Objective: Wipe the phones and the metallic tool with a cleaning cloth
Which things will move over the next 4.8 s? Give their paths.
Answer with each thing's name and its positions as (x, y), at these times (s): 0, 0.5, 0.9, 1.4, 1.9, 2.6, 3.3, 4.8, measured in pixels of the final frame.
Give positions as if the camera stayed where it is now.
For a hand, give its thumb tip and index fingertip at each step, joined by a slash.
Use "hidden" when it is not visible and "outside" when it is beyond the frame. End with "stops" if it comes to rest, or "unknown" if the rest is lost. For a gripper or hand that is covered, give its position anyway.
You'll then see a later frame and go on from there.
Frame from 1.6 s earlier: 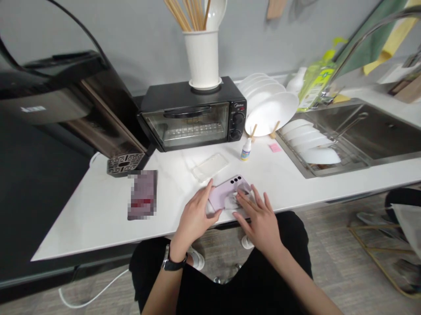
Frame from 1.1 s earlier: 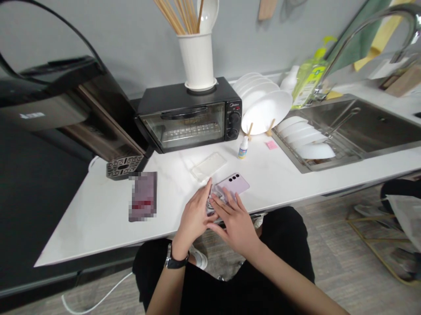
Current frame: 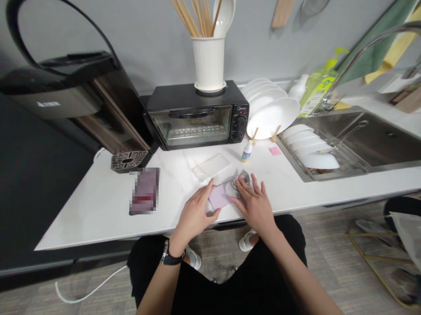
light grey cleaning cloth: (237, 185) (227, 202) (222, 191) (241, 190) (222, 204) stops
right hand: (237, 200)/(238, 182) (232, 221)/(230, 201) (223, 206)/(226, 184) (242, 206)/(243, 187) (226, 225)/(225, 203) (227, 223)/(227, 201) (231, 222)/(231, 200) (226, 224)/(225, 202)

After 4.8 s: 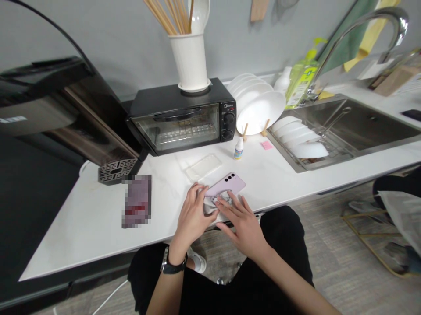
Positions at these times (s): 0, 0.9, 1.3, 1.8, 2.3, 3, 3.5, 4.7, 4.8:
lilac smartphone: (225, 187) (226, 191) (222, 190) (228, 188) (222, 192) (220, 192) (227, 189) (220, 189) (216, 190)
light grey cleaning cloth: (218, 203) (238, 184) (206, 201) (215, 187) (235, 181) (233, 182) (211, 200) (236, 175) (230, 174)
left hand: (214, 209)/(212, 186) (218, 207)/(218, 187) (213, 211)/(205, 183) (216, 208)/(207, 181) (217, 208)/(204, 180) (217, 209)/(206, 182) (214, 210)/(206, 182) (210, 202)/(211, 185) (208, 203)/(211, 189)
right hand: (224, 225)/(220, 204) (242, 202)/(240, 185) (205, 222)/(204, 200) (217, 208)/(220, 186) (239, 200)/(237, 182) (239, 202)/(235, 186) (216, 230)/(211, 207) (245, 195)/(237, 179) (239, 195)/(231, 179)

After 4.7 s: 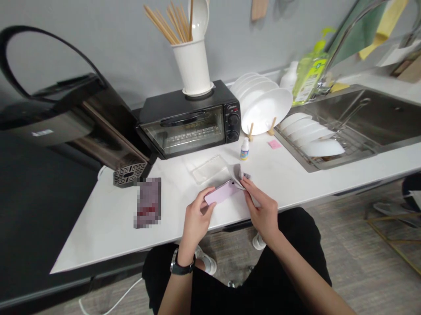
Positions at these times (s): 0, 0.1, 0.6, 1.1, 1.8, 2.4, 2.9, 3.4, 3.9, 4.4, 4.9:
light grey cleaning cloth: (240, 176) (234, 176) (223, 181) (203, 200) (202, 201) (211, 196) (236, 176) (214, 190) (202, 194) (232, 177) (221, 184)
left hand: (214, 204)/(216, 187) (213, 204)/(216, 190) (209, 206)/(217, 197) (207, 211)/(213, 215) (207, 209)/(213, 213) (208, 208)/(216, 208) (210, 205)/(216, 198) (208, 208)/(216, 204) (207, 208)/(213, 210) (208, 205)/(215, 196) (210, 206)/(214, 200)
right hand: (250, 197)/(241, 181) (244, 196)/(235, 181) (233, 201)/(222, 188) (211, 224)/(200, 208) (208, 226)/(201, 205) (215, 219)/(209, 198) (239, 197)/(235, 179) (235, 206)/(221, 196) (210, 221)/(204, 200) (238, 200)/(234, 179) (235, 203)/(224, 190)

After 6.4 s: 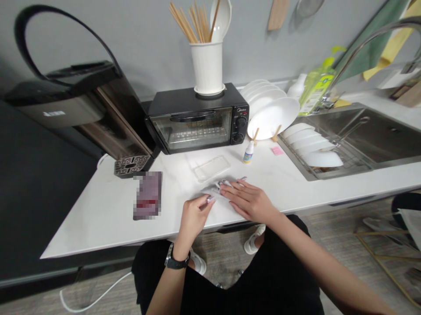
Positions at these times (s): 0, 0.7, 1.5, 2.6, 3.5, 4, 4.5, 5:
light grey cleaning cloth: (218, 188) (217, 189) (228, 181) (221, 192) (204, 197) (203, 200) (234, 186) (226, 189)
right hand: (236, 206)/(224, 194) (231, 207)/(220, 193) (235, 203)/(227, 187) (230, 210)/(225, 190) (214, 221)/(207, 199) (215, 220)/(206, 201) (244, 198)/(232, 183) (240, 199)/(228, 188)

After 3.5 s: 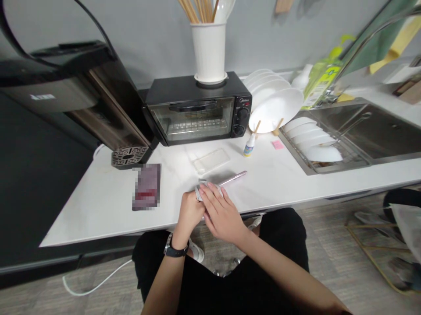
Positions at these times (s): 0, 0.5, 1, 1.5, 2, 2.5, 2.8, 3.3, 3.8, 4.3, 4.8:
light grey cleaning cloth: (203, 190) (202, 193) (234, 179) (226, 182) (211, 189) (233, 177) (236, 174) (206, 198) (239, 172) (224, 171) (215, 175)
left hand: (206, 199)/(212, 202) (206, 199)/(211, 203) (213, 198)/(218, 193) (212, 198)/(217, 194) (207, 199)/(212, 203) (214, 197)/(219, 191) (215, 198)/(221, 191) (208, 200)/(210, 206) (213, 191)/(213, 184) (222, 187)/(222, 181) (219, 187)/(217, 188)
right hand: (212, 213)/(205, 192) (213, 212)/(205, 193) (243, 191)/(232, 176) (239, 192)/(227, 181) (210, 217)/(205, 194) (236, 193)/(239, 172) (227, 205)/(241, 177) (219, 216)/(207, 199) (250, 181)/(248, 174) (229, 190)/(222, 184) (225, 192)/(216, 186)

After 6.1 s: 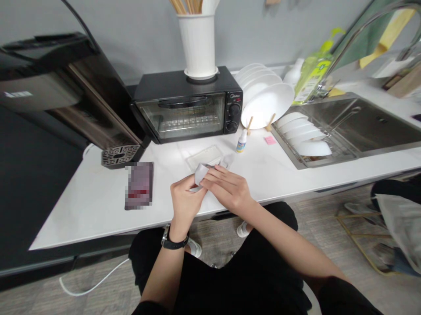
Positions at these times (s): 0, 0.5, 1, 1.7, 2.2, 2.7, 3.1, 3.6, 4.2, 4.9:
lilac smartphone: (212, 178) (210, 177) (211, 173) (210, 175) (214, 169) (211, 176) (213, 176) (215, 172) stops
light grey cleaning cloth: (203, 171) (220, 163) (198, 174) (219, 162) (198, 169) (221, 163) (224, 166) (200, 171) (224, 168) (200, 170)
left hand: (207, 185)/(204, 191) (211, 181)/(210, 173) (207, 183)/(203, 193) (212, 181)/(212, 172) (208, 182)/(205, 189) (212, 181)/(211, 172) (213, 181)/(213, 173) (208, 182)/(205, 189) (212, 181)/(212, 172) (209, 183)/(205, 190)
right hand: (213, 190)/(202, 184) (232, 175)/(221, 169) (209, 190)/(199, 183) (231, 175)/(220, 169) (212, 187)/(198, 180) (232, 173)/(222, 167) (232, 175)/(222, 168) (214, 187)/(201, 180) (235, 175)/(226, 168) (214, 187)/(203, 181)

